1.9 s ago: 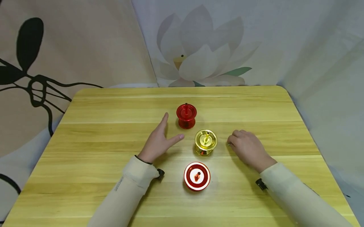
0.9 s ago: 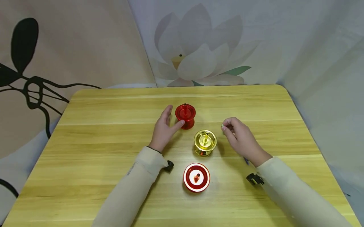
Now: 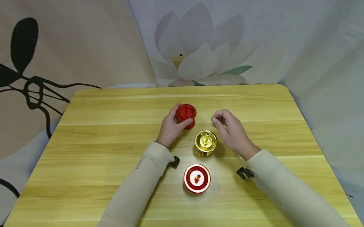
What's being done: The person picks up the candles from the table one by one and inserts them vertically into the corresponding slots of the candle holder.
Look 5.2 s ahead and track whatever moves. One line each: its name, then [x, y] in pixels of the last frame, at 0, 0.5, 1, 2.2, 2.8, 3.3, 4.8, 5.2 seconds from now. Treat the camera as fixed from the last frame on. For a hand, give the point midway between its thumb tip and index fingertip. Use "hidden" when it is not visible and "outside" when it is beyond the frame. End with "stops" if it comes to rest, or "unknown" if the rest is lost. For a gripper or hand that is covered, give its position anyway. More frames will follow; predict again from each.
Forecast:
green candle: [213, 119] [209, 117] [205, 113] [192, 104] stops
left hand: [183, 110] [183, 111] [184, 111] [185, 113] [185, 113] [184, 116] [200, 139] [205, 142]
right hand: [210, 119] [205, 113] [203, 109] [192, 102] [190, 103] [202, 111] [239, 147] [241, 149]

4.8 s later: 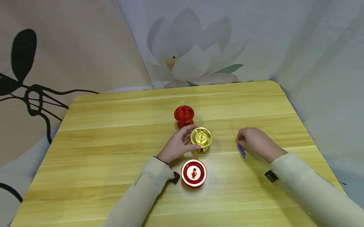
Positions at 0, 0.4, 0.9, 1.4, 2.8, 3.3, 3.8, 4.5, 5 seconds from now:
purple candle: [242, 149] [247, 152] hidden hidden [216, 127] [210, 125] [206, 125] [205, 128] [204, 130]
left hand: [195, 136] [200, 139] [202, 142] [202, 143] [202, 143] [202, 143] [202, 143] [202, 143] [197, 141]
right hand: [233, 142] [235, 144] [239, 146] [234, 138] [214, 129] [207, 126] [204, 124] [203, 128] [207, 131]

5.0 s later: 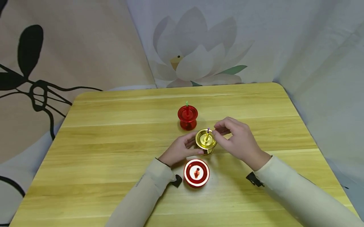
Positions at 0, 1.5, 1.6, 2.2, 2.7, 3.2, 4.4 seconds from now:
blue candle: hidden [240, 151] [240, 151] [239, 144] [235, 146] [226, 151] [204, 163]
left hand: [200, 141] [195, 170] stops
right hand: [211, 132] [241, 154] [241, 154] [233, 147] [228, 150] [220, 155] [199, 167]

